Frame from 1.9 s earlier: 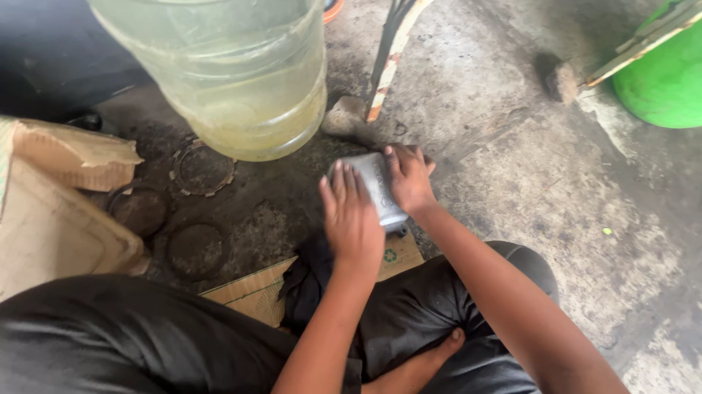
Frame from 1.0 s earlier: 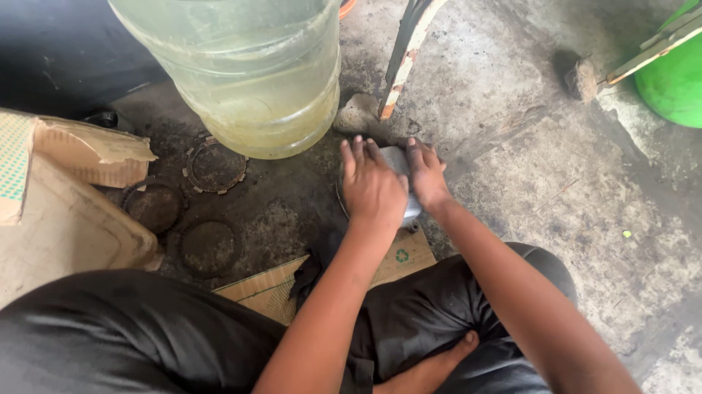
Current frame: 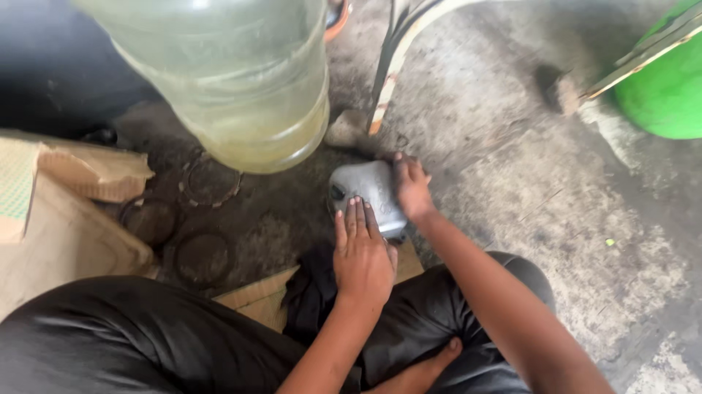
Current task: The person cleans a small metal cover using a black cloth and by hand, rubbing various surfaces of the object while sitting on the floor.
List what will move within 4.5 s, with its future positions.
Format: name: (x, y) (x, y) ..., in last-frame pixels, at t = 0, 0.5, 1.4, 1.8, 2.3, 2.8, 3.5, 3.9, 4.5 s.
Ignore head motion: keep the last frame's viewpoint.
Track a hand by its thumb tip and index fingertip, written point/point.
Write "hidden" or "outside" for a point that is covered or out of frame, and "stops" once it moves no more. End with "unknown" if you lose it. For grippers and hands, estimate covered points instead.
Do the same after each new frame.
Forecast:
silver metal engine cover: (370, 194) (366, 201) (370, 206) (366, 206) (362, 200) (364, 196) (365, 210) stops
black cloth: (310, 289) (310, 289) (310, 289) (310, 289) (310, 289) (310, 289) (325, 290) (331, 272) (314, 276)
left hand: (389, 243)/(360, 204) (396, 231)/(359, 202) (390, 230)/(361, 195) (400, 235)/(369, 197) (394, 208)/(363, 172) (402, 229)/(373, 189) (315, 271)/(312, 262) (323, 239)/(331, 225) (288, 227)/(302, 223)
right hand: (399, 160)/(390, 158) (397, 163)/(381, 166) (405, 166)/(382, 169) (404, 171)/(384, 170) (397, 171)/(385, 165) (422, 145)/(380, 156) (494, 154)/(458, 157) (357, 254)/(351, 245) (363, 259)/(348, 268)

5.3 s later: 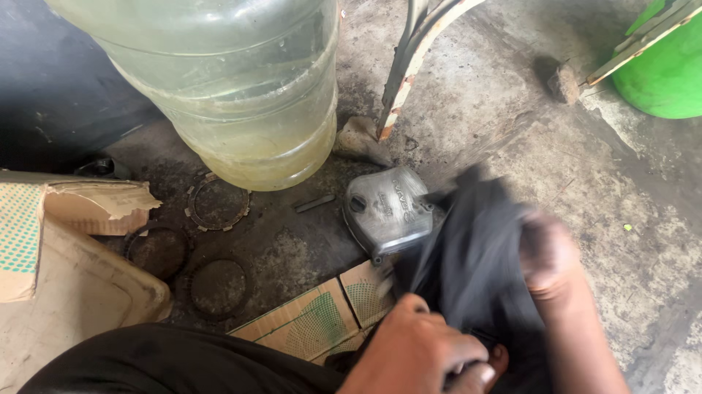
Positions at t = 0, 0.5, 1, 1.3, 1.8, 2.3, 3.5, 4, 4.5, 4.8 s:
silver metal engine cover: (388, 210) (377, 204) (369, 214) (372, 189) (385, 216) (375, 205) (378, 215) (378, 215) (372, 211) (405, 241)
black cloth: (474, 263) (427, 206) (401, 188) (402, 204) (401, 186) (404, 241) (428, 273) stops
small dark sandpaper strip: (315, 204) (315, 204) (315, 204) (315, 204) (315, 204) (315, 204) hidden (421, 213) (441, 195) (426, 189)
left hand: (484, 374)/(473, 365) (399, 251)/(348, 173) (386, 233)/(343, 172) (388, 239)/(347, 174) (397, 246)/(355, 180) (356, 218)/(341, 152) (299, 220)/(294, 211) (418, 226)/(413, 225) (342, 179)/(332, 182) (393, 195)/(386, 187)
right hand: (522, 207)/(509, 204) (413, 238)/(410, 231) (379, 221)/(384, 225) (395, 259)/(398, 260) (399, 157)/(400, 162) (399, 290)/(388, 286) (451, 217)/(451, 210) (426, 219)/(412, 207) (452, 188)/(435, 194) (432, 202)/(430, 196)

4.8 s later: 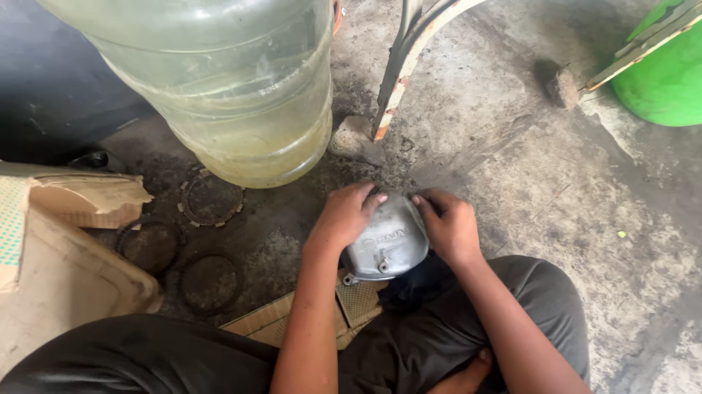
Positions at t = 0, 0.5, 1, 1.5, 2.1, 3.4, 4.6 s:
silver metal engine cover: (387, 238) (385, 224) (382, 218) (382, 219) (381, 216) (376, 219) (375, 218)
small dark sandpaper strip: (413, 187) (390, 176) (385, 172) (388, 184) (385, 173) (387, 185) hidden
left hand: (380, 193)/(374, 184) (357, 178)/(353, 191) (359, 183)/(352, 195) (357, 182)/(348, 195) stops
right hand: (418, 201)/(417, 194) (386, 181)/(397, 170) (384, 180)/(396, 175) (386, 194)/(400, 190) (387, 180)/(391, 171) (385, 190)/(395, 189) (386, 197)/(399, 200)

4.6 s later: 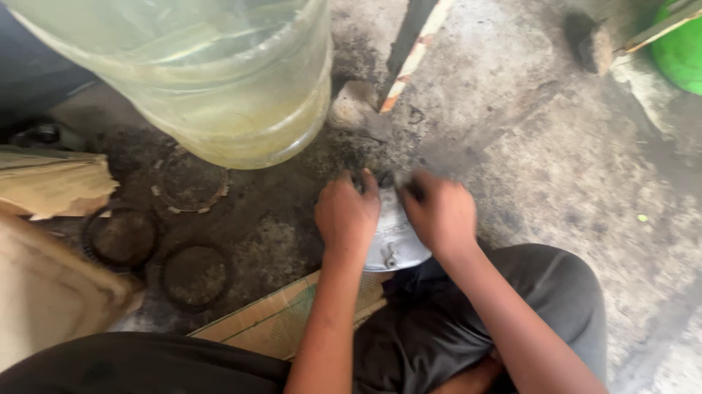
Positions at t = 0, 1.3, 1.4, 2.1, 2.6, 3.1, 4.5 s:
small dark sandpaper strip: hidden hidden (407, 206) (403, 205) (418, 183) hidden hidden
left hand: (366, 174)/(353, 187) (362, 180)/(347, 186) (363, 179)/(347, 185) (361, 176)/(347, 182) (362, 177)/(347, 182) (393, 184)/(388, 177) (384, 182)/(393, 165)
right hand: (401, 190)/(415, 193) (405, 185)/(413, 183) (405, 213)/(416, 213) (400, 211)/(409, 210) (414, 185)/(421, 185) (411, 173)/(421, 174) (407, 167)/(411, 167)

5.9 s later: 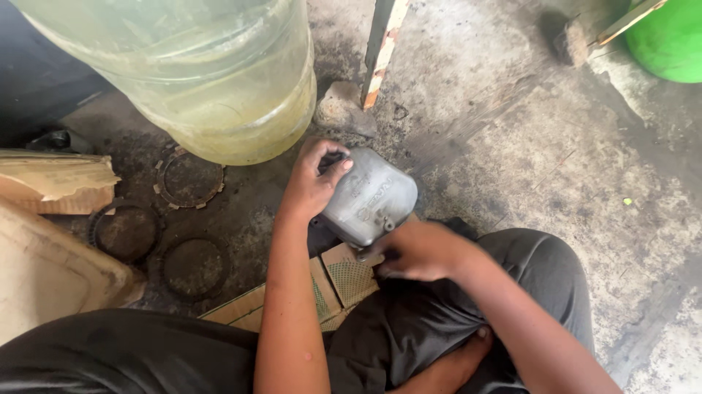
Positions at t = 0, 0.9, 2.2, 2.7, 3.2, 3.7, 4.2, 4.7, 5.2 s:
silver metal engine cover: (367, 199) (363, 173) (368, 172) (368, 173) (380, 157) (381, 158) (361, 176) (368, 172) (382, 159)
left hand: (352, 162)/(344, 153) (341, 169)/(331, 164) (353, 141)/(345, 130) stops
right hand: (383, 274)/(366, 257) (360, 173)/(362, 165) (365, 155)/(375, 152) (364, 148)/(372, 145) (368, 172)/(374, 168) (367, 173)/(373, 172) (360, 144)/(366, 143) (363, 153)/(369, 152) (367, 181)/(375, 181)

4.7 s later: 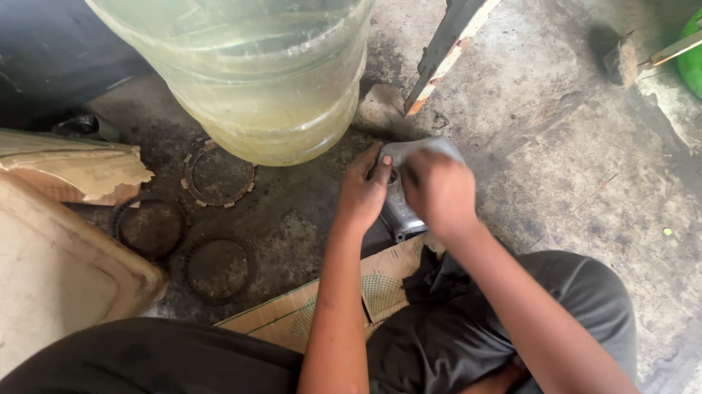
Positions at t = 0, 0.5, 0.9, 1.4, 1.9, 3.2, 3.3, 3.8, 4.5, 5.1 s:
silver metal engine cover: (404, 188) (421, 177) (419, 172) (421, 183) (420, 191) (450, 201) (445, 203) (436, 198) (435, 195) (428, 185)
small dark sandpaper strip: hidden hidden hidden hidden hidden hidden (478, 174) (450, 219) (448, 208) (451, 216)
left hand: (388, 158)/(380, 145) (389, 157)/(383, 143) (389, 158)/(384, 144) (389, 156)/(381, 143) (390, 160)/(379, 144) (433, 178)/(410, 159) (433, 175)/(411, 142) (423, 177)/(407, 151) (424, 173)/(408, 147) (418, 163)/(395, 136)
right hand: (405, 171)/(412, 171) (408, 201)/(417, 203) (407, 193)/(412, 191) (409, 212)/(417, 213) (439, 226)/(437, 211) (489, 145)/(493, 148) (485, 177)/(492, 170) (448, 224)/(464, 223) (446, 218)/(461, 223) (453, 213)/(470, 214)

